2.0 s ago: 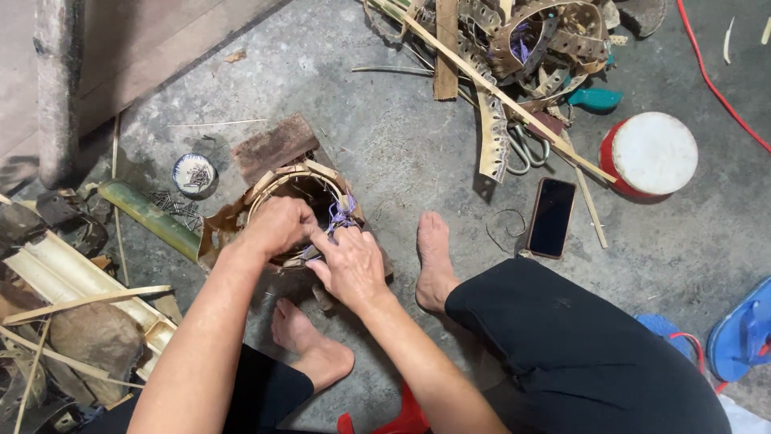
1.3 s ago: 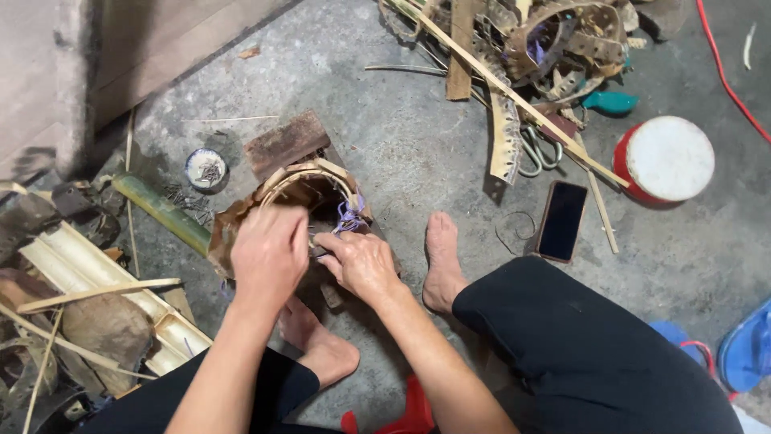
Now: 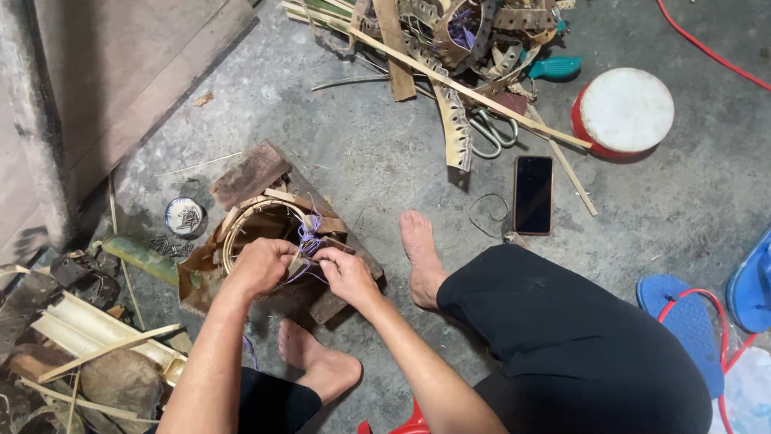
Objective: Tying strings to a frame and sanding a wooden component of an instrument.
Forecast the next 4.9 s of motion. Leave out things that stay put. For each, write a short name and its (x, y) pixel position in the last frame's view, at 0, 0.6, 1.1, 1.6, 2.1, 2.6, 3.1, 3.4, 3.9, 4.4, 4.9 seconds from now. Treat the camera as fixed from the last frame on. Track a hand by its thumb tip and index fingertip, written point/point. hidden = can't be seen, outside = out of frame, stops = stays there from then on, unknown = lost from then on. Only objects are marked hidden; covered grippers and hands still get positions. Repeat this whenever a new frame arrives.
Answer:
purple string: (306, 258) (305, 260) (302, 258) (301, 257) (299, 259) (297, 260) (299, 260) (300, 260) (310, 265) (319, 269) (324, 276)
left hand: (294, 259)/(303, 257) (290, 265)/(295, 265) (294, 264)/(299, 246) (290, 265)/(302, 232) (293, 263)/(294, 227) (289, 265)/(296, 232) (296, 263)/(295, 260) (296, 261)/(292, 263) (284, 236)/(282, 230) (323, 275)/(324, 277) (324, 285)/(331, 283)
right hand: (323, 263)/(314, 256) (318, 267)/(313, 258) (315, 268)/(312, 258) (315, 270)/(314, 257) (312, 280)/(313, 260) (318, 273)/(314, 258) (319, 269)/(314, 257) (317, 270)/(315, 259) (328, 272)/(326, 270) (336, 289)/(333, 289) (362, 274)/(355, 266)

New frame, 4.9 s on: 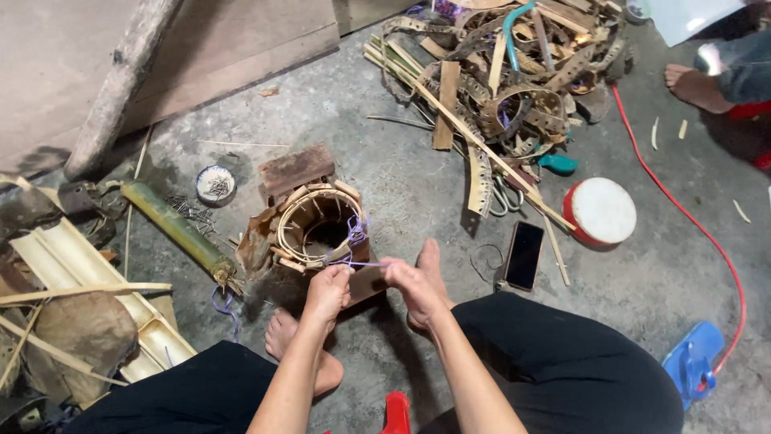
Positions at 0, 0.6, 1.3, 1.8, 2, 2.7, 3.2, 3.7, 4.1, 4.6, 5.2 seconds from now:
left hand: (350, 270)/(354, 271) (340, 278)/(346, 275) (346, 270)/(351, 260) (349, 272)/(350, 268) (347, 271)/(348, 270) (345, 275)/(346, 271) (348, 275)/(352, 272) (339, 273)/(338, 277) (335, 272)/(330, 281) (340, 274)/(331, 287) (348, 268)/(348, 277)
right hand: (388, 268)/(381, 261) (376, 241)/(384, 243) (382, 241)/(381, 254) (391, 248)/(380, 239) (363, 274)/(346, 261) (357, 268)/(349, 264) (356, 270)/(344, 266) (378, 254)/(380, 256) (383, 235)/(392, 229) (377, 273)/(379, 268) (378, 237)/(379, 245)

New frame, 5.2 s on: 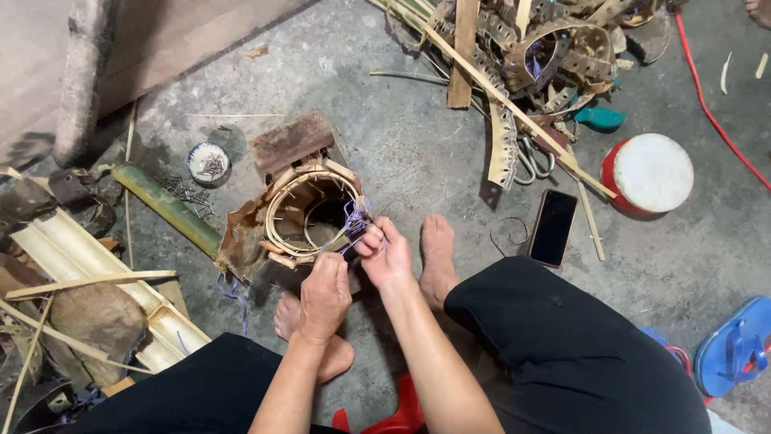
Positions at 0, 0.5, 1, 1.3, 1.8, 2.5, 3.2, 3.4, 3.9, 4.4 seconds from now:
purple string: (351, 244) (357, 239) (355, 254) (363, 253) (351, 250) (321, 260) (329, 257) (329, 255) (323, 258) (332, 254)
left hand: (343, 261)/(344, 270) (341, 258)/(339, 267) (337, 261)/(336, 264) (337, 261)/(336, 262) (344, 258)/(342, 244) (336, 254)/(349, 255) (342, 254)/(344, 254) (348, 254)/(345, 249) (345, 257)/(350, 252) (344, 265)/(344, 264)
right hand: (380, 218)/(382, 228) (381, 211)/(378, 218) (384, 216)/(381, 226) (391, 213)/(383, 224) (370, 242)/(366, 253) (358, 244)/(353, 243) (353, 250)/(351, 251) (354, 249)/(351, 250) (352, 252)/(349, 247) (369, 238)/(362, 237)

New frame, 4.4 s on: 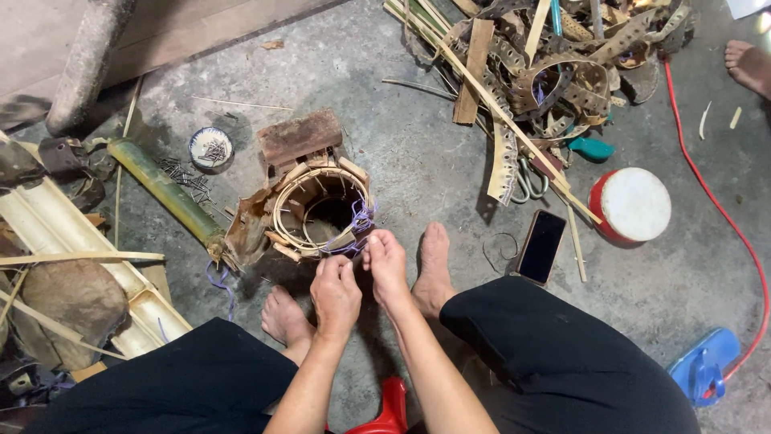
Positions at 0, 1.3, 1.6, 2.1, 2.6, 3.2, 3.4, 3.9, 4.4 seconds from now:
purple string: (349, 247) (315, 249) (315, 249) (315, 249) (315, 249) (315, 249) (315, 249) hidden hidden
round wooden drum frame: (320, 209) (333, 205) (340, 202) (352, 202) stops
round piece of dried hide: (249, 229) (249, 229) (249, 229) (244, 191) (282, 207) (235, 181) (286, 187) (306, 197) (316, 199)
left hand: (348, 263)/(348, 261) (287, 242)/(270, 228) (283, 240)/(273, 223) (220, 217)/(217, 208) (331, 217)/(336, 204) (221, 228)/(186, 209) (265, 234)/(272, 231) (336, 264)/(340, 258) outside
right hand: (374, 239)/(367, 237) (360, 219)/(373, 193) (378, 230)/(387, 189) (415, 307)/(399, 280) (392, 298)/(375, 274) (392, 256)/(378, 237) (391, 261)/(380, 245) (357, 221)/(343, 189) (444, 215)/(433, 196)

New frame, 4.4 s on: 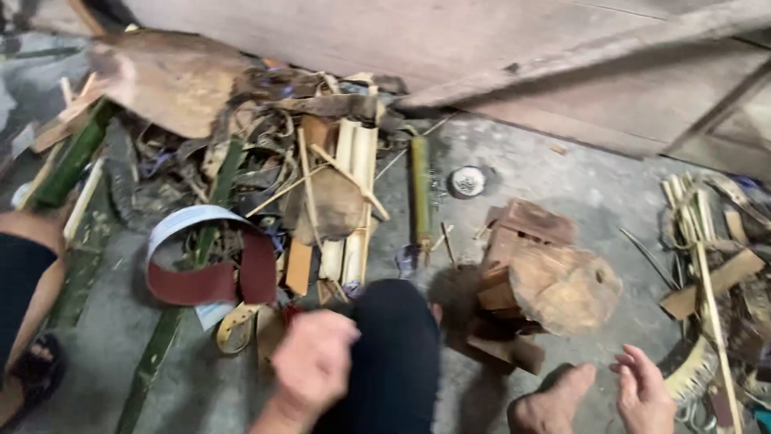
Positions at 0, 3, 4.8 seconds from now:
long maroon sanding belt: (211, 263) (378, 174) hidden
left hand: (335, 342)/(351, 345) (322, 214)/(324, 196) (605, 388)/(599, 403)
right hand: (628, 368)/(629, 347) (611, 429)/(609, 415) outside

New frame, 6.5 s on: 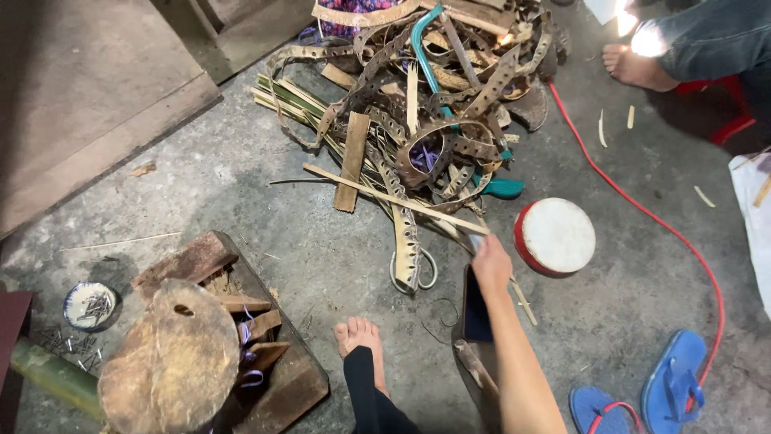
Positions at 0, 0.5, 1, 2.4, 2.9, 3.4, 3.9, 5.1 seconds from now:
round piece of dried hide: (170, 359) (170, 359) (170, 359) (138, 373) (145, 369) (144, 370) (144, 365) (145, 364)
small folded sandpaper piece: (477, 242) outside hidden (220, 299) (256, 288) (264, 293) (237, 290) (274, 271)
right hand: (482, 242)/(486, 239) outside outside (233, 308)/(230, 300) (248, 305)/(255, 288) (270, 315)/(272, 294) (232, 321)/(239, 284) (277, 295)/(270, 301)

